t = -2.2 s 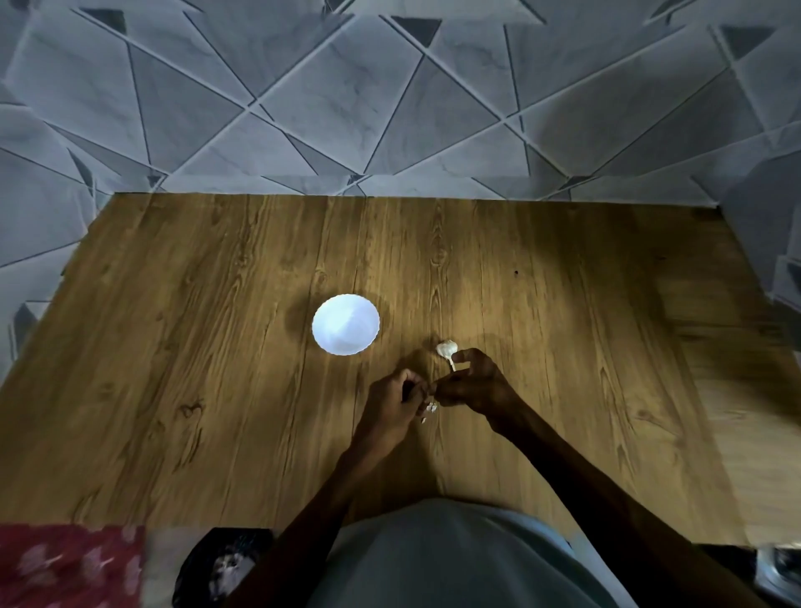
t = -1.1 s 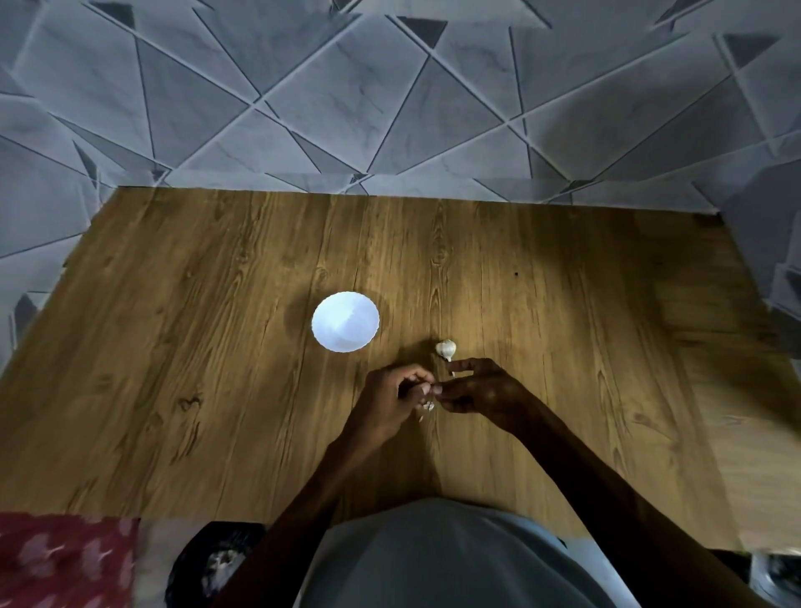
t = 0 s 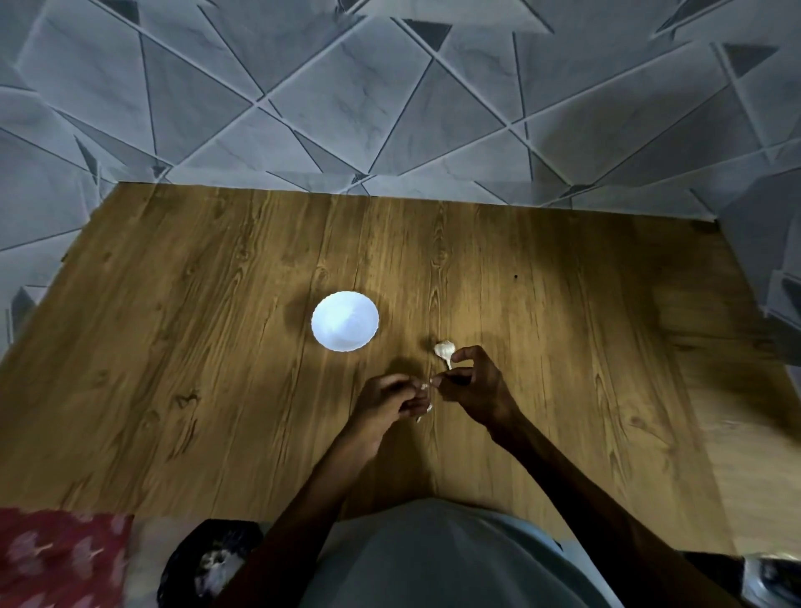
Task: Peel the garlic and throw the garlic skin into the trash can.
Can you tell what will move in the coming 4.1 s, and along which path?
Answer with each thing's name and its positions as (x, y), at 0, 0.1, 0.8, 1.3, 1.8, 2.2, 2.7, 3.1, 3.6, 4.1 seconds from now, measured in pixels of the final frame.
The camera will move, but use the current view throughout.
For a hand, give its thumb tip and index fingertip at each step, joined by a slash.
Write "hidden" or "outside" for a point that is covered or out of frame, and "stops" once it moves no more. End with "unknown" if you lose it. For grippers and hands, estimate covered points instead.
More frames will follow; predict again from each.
small garlic clove: (428, 384) (434, 381) (401, 384) stops
bunch of papery garlic skins: (427, 409) (427, 409) (427, 409) (432, 409) (437, 409) (421, 415) (398, 422) (378, 428) (348, 437) (351, 472)
left hand: (419, 386)/(425, 387) (419, 396)/(423, 396) (382, 411)/(385, 411) (365, 409)/(375, 405) (371, 411)/(381, 411) (372, 419)/(380, 414) (366, 407)/(381, 403) (374, 399)/(392, 388) (344, 410)/(364, 396) (344, 441)/(364, 426)
right hand: (434, 382)/(452, 361) (438, 386)/(452, 366) (421, 379)/(415, 378) (406, 418)/(400, 412) (442, 414)/(438, 393) (434, 455)/(423, 426) (413, 419)/(404, 416) (388, 407)/(385, 406) (454, 410)/(446, 406) (433, 416)/(432, 407)

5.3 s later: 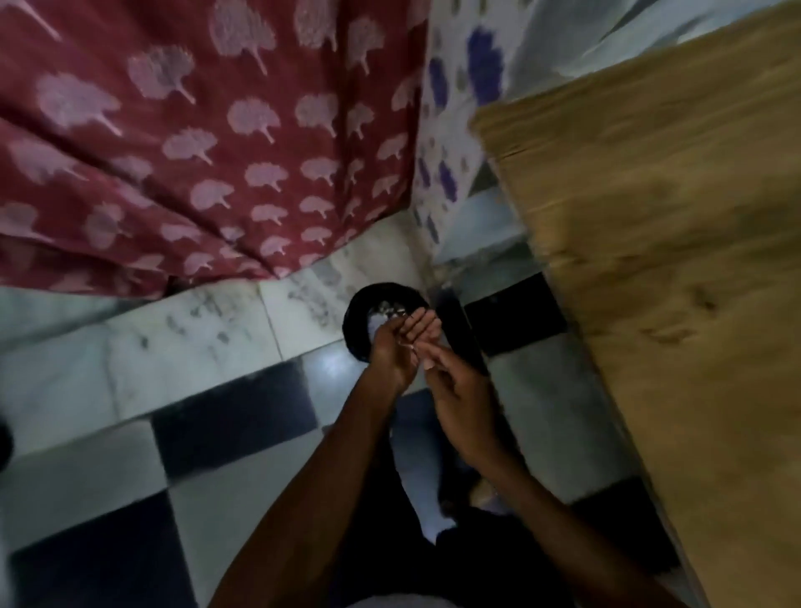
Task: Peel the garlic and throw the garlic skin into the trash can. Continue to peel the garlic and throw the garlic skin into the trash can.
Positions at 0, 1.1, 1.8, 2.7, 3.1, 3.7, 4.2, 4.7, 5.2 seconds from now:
bunch of papery garlic skins: (408, 345) (367, 306) hidden hidden hidden hidden hidden hidden hidden
left hand: (404, 325)/(427, 322) (363, 298)/(377, 301) (723, 427)/(759, 436) outside outside outside outside outside outside
right hand: (425, 362)/(415, 347) (376, 315)/(375, 308) outside/(798, 492) outside outside outside outside outside outside

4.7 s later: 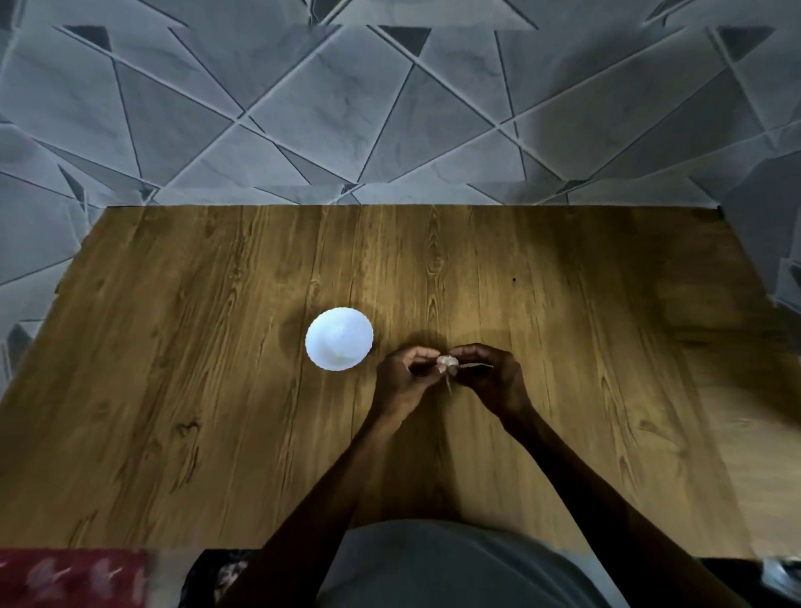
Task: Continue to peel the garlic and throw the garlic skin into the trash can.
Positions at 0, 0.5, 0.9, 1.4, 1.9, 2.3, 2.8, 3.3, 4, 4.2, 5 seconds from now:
pale garlic clove: hidden hidden (438, 370) (442, 414) (442, 412) (441, 410) (440, 408) (436, 417) (444, 406) (441, 403) (436, 409)
left hand: (444, 367)/(440, 354) (445, 371)/(441, 357) (438, 374)/(438, 370) (440, 416)/(443, 412) (425, 433)/(414, 388) (424, 434)/(417, 387) (435, 409)/(437, 404) (426, 416)/(432, 414) (436, 405)/(438, 399) (432, 402)/(437, 399) (424, 407)/(432, 400)
right hand: (451, 373)/(450, 355) (451, 369)/(445, 363) (456, 369)/(454, 364) (450, 416)/(443, 409) (456, 408)/(452, 402) (460, 404)/(455, 400) (446, 409)/(446, 400) (452, 412)/(444, 416) (451, 406)/(448, 405) (465, 408)/(447, 406) (443, 412)/(442, 406)

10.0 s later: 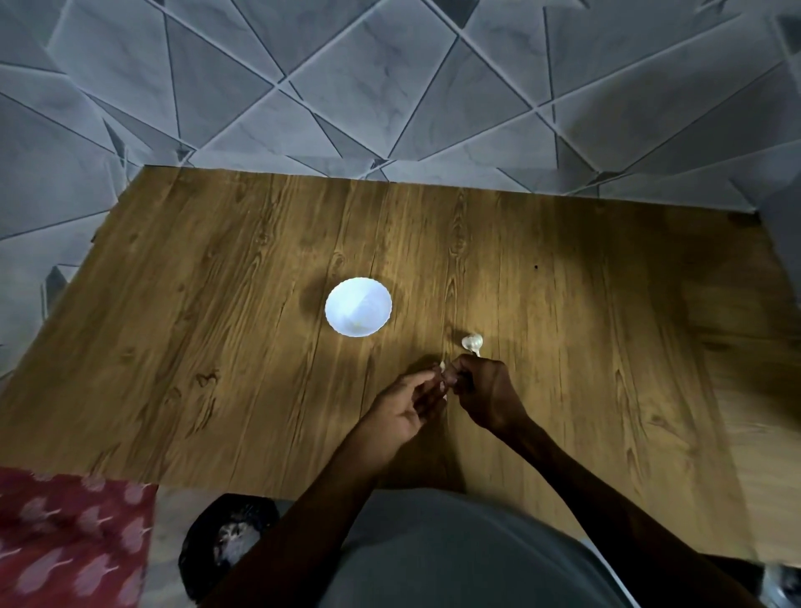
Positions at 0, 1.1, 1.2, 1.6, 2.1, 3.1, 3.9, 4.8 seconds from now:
right hand: (465, 385)/(452, 387) (447, 376)/(445, 372) (448, 377)/(446, 371) (449, 379)/(445, 375) stops

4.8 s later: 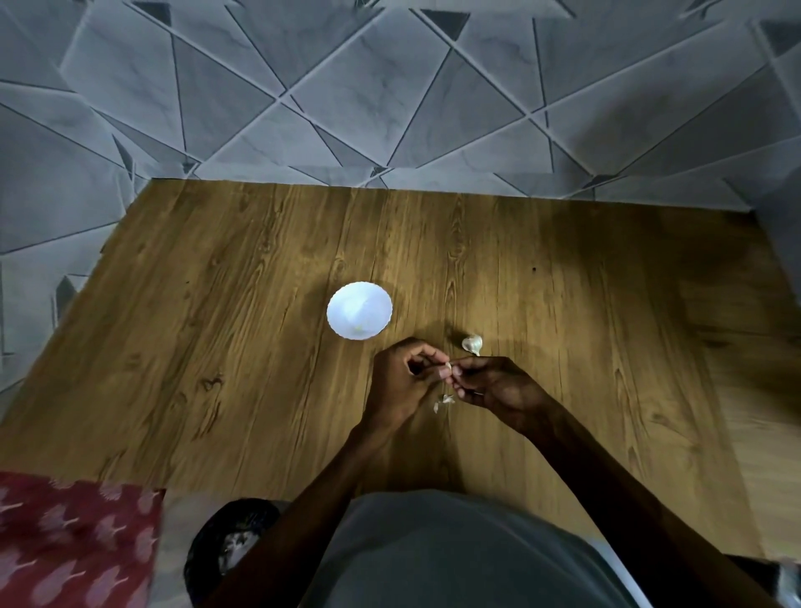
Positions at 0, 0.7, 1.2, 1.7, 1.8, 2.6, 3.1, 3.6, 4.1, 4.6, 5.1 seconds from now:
pale garlic clove: (449, 369) (450, 373) (445, 371) (445, 361) (444, 363) (447, 358) (448, 354) (450, 351) (451, 350) (450, 350) (445, 361)
left hand: (448, 369)/(447, 361) (446, 373)/(443, 368) (441, 373)/(437, 369) (438, 363)/(437, 358) (438, 364)/(439, 358) (445, 361)/(444, 354) (441, 351)/(444, 349) (445, 356)/(447, 345) (444, 353)/(450, 341) (443, 359)/(448, 346) (443, 367)/(443, 355)
right hand: (454, 377)/(444, 373) (457, 377)/(450, 375) (455, 379)/(444, 375) (449, 367)/(446, 356) (447, 368)/(448, 358) (448, 362)/(448, 349) (452, 356)/(450, 343) (456, 354)/(454, 339) (458, 355)/(454, 338) (452, 355)/(450, 342) (448, 363)/(447, 342)

